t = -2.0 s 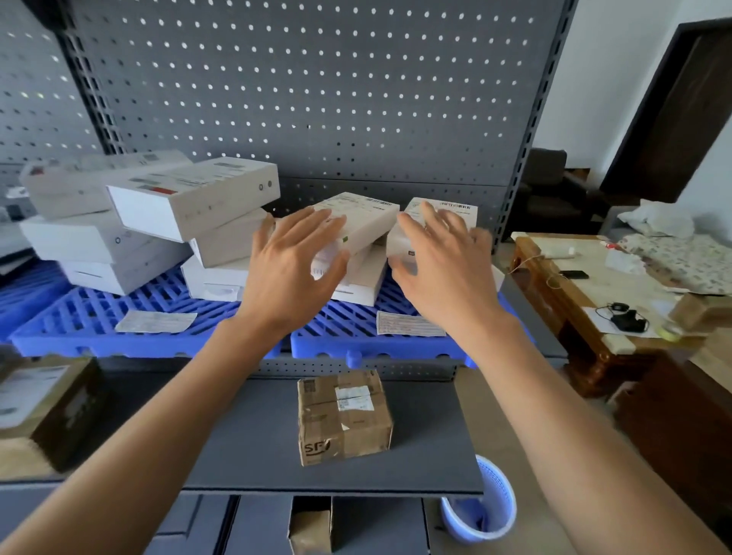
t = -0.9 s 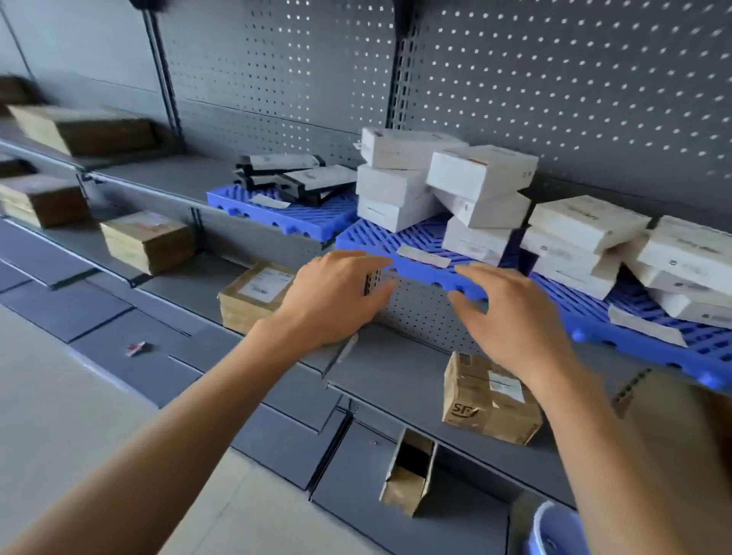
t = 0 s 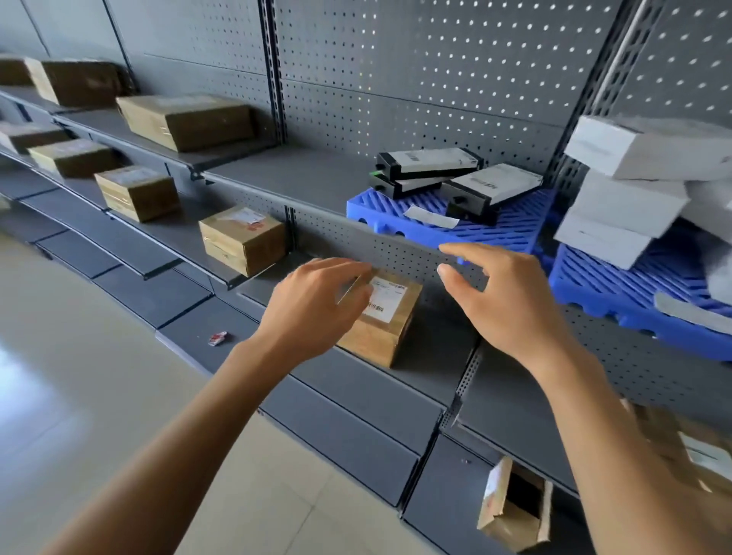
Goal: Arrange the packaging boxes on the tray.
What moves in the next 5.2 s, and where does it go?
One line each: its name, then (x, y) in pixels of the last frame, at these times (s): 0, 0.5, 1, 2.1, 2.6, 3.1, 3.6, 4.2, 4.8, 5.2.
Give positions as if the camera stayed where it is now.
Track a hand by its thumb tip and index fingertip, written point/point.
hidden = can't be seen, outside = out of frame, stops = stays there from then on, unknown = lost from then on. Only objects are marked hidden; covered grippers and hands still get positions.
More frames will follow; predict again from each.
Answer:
black box with white label: (429, 161) (429, 161) (429, 161) (417, 163) (416, 164) (412, 162) (413, 162) (408, 161) stops
left hand: (370, 282)/(372, 262) (363, 188)/(365, 169) (357, 164)/(364, 138) (369, 176)/(381, 148) (369, 176)/(381, 159) (370, 175)/(381, 161) (371, 174)/(381, 160) (372, 175)/(380, 158) (373, 175)/(380, 160) (368, 166)/(379, 146)
right hand: (444, 266)/(441, 244) (417, 183)/(415, 173) (386, 173)/(397, 157) (392, 180)/(402, 172) (398, 187)/(405, 174) (401, 191)/(403, 166) (405, 190)/(407, 166) (407, 192)/(409, 167) (403, 189)/(409, 166) (397, 171)/(403, 154)

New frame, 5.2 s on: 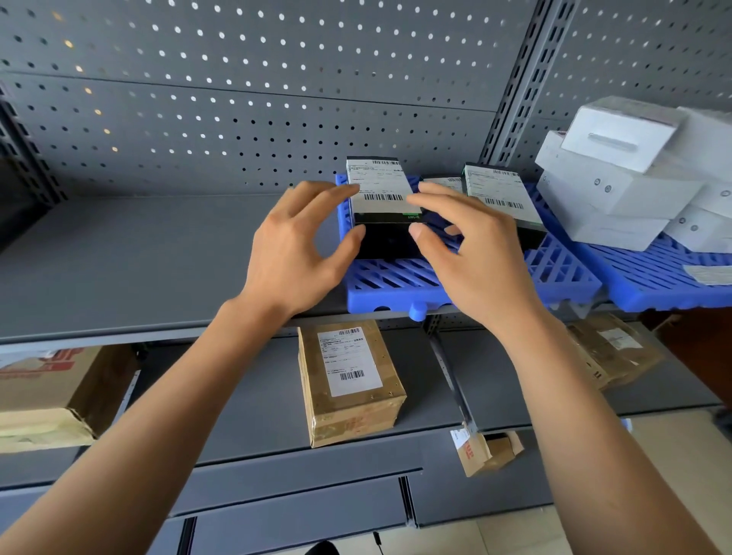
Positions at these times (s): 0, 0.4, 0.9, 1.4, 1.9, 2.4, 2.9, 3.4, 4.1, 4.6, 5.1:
black box with white label: (503, 198) (503, 198) (503, 198) (504, 191) (489, 190) (490, 188) (494, 187) (493, 188) (494, 188) (488, 188) (487, 190)
black box with white label: (444, 185) (444, 185) (444, 185) (444, 185) (480, 233) (483, 233) (488, 236) (490, 238) (498, 238) stops
left hand: (356, 225)/(353, 188) (426, 211)/(430, 185) (506, 232)/(507, 195) (497, 243)/(501, 193) (500, 237)/(506, 186) (484, 238)/(501, 187) (477, 241)/(493, 199) (481, 239)/(492, 200) (482, 238)/(498, 199) (476, 239)/(491, 200) (483, 242)/(489, 203)
right hand: (421, 225)/(413, 195) (483, 213)/(470, 190) (527, 230)/(520, 201) (538, 222)/(525, 198) (535, 216)/(518, 193) (534, 215)/(516, 196) (536, 223)/(523, 195) (531, 226)/(521, 194) (534, 236)/(522, 197) (528, 236)/(518, 199) (527, 241)/(517, 200)

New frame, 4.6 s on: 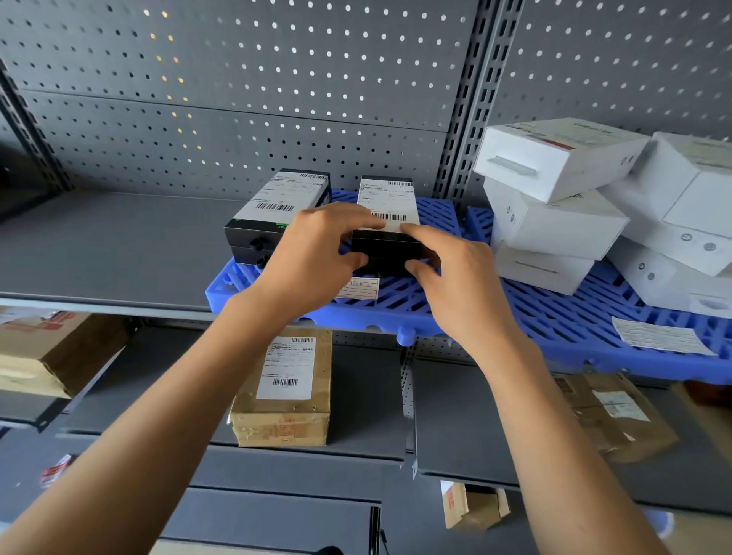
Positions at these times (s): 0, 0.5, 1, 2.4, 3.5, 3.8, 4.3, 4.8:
left hand: (359, 256)/(377, 218) (360, 260)/(371, 221) (374, 266)/(382, 230) (539, 280)/(542, 219) (545, 210)/(534, 124) (555, 226)/(562, 144) (550, 213)/(571, 153) (529, 206)/(564, 149)
right hand: (414, 260)/(404, 219) (405, 264)/(400, 220) (422, 269)/(419, 227) (621, 284)/(636, 221) (583, 200)/(608, 144) (618, 204)/(642, 139) (652, 210)/(638, 151) (631, 219)/(636, 151)

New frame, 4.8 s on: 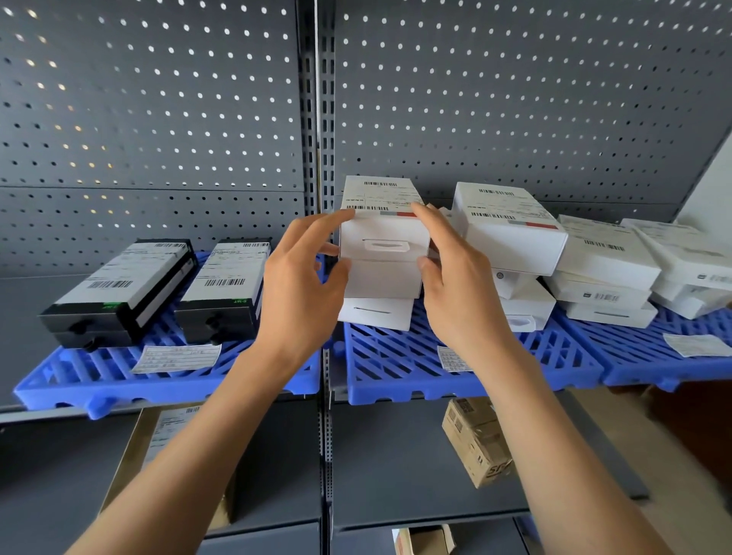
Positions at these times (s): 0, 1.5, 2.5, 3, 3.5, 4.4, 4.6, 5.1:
white box with red mark and hang tab: (383, 214) (378, 214) (397, 223) stops
plain white packaging box: (382, 278) (374, 273) (402, 285) stops
left hand: (340, 260)/(351, 212) (340, 273)/(320, 202) (371, 303)/(350, 234) (365, 303)/(345, 239) (362, 304)/(353, 243) (360, 307)/(355, 243) (374, 302)/(355, 242) (399, 328)/(362, 249)
right hand: (428, 261)/(416, 207) (405, 282)/(426, 205) (426, 301)/(467, 223) (434, 299)/(466, 224) (428, 300)/(459, 228) (431, 299)/(459, 232) (431, 299)/(459, 231) (435, 316)/(459, 246)

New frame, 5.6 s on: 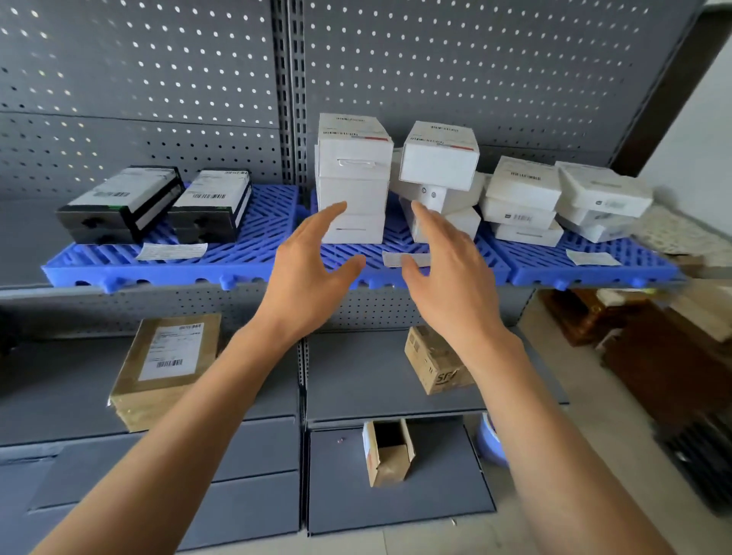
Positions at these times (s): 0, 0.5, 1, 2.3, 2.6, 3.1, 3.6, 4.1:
white box with red mark: (440, 153) (440, 153) (451, 152) (457, 149) (464, 152) stops
white box with round logos: (435, 193) (435, 193) (435, 193) (451, 196) (457, 200) stops
left hand: (360, 255)/(342, 198) (436, 217)/(415, 164) (448, 207)/(431, 160) (438, 196)/(437, 136) (443, 188)/(432, 136) (422, 197)/(425, 141) (411, 205)/(427, 142) (437, 196)/(431, 138)
right hand: (406, 252)/(422, 198) (471, 225)/(502, 164) (467, 178)/(492, 122) (480, 179)/(487, 127) (490, 178)/(496, 134) (501, 177)/(500, 139) (501, 176)/(497, 138) (496, 184)/(504, 134)

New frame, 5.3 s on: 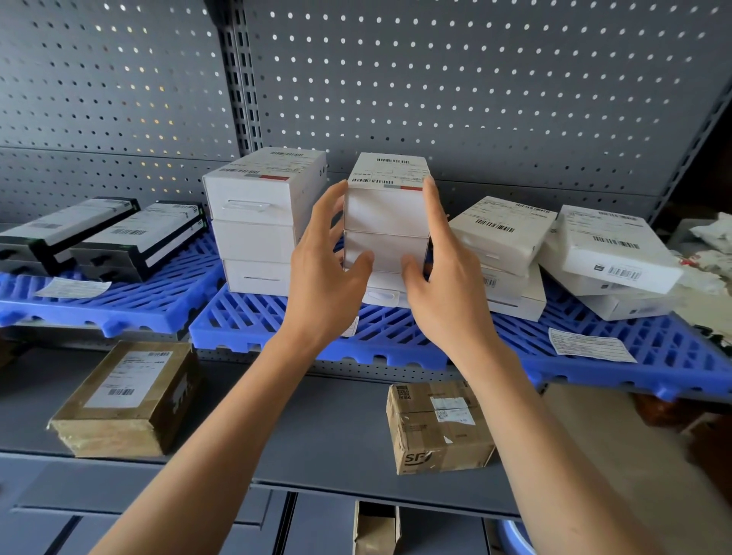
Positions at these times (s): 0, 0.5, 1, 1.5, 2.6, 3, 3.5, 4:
white box with round logos: (387, 254) (389, 251) (386, 252) (386, 252) (362, 249) stops
left hand: (361, 253)/(343, 188) (357, 260)/(345, 179) (348, 266)/(342, 182) (357, 257)/(343, 185) (318, 258)/(330, 223) (198, 252)/(210, 216) (206, 242)/(184, 177) (242, 232)/(215, 168)
right hand: (411, 259)/(433, 181) (409, 267)/(448, 180) (413, 276)/(435, 189) (406, 269)/(439, 188) (384, 278)/(411, 209) (299, 279)/(308, 220) (270, 261)/(289, 194) (275, 221)/(310, 177)

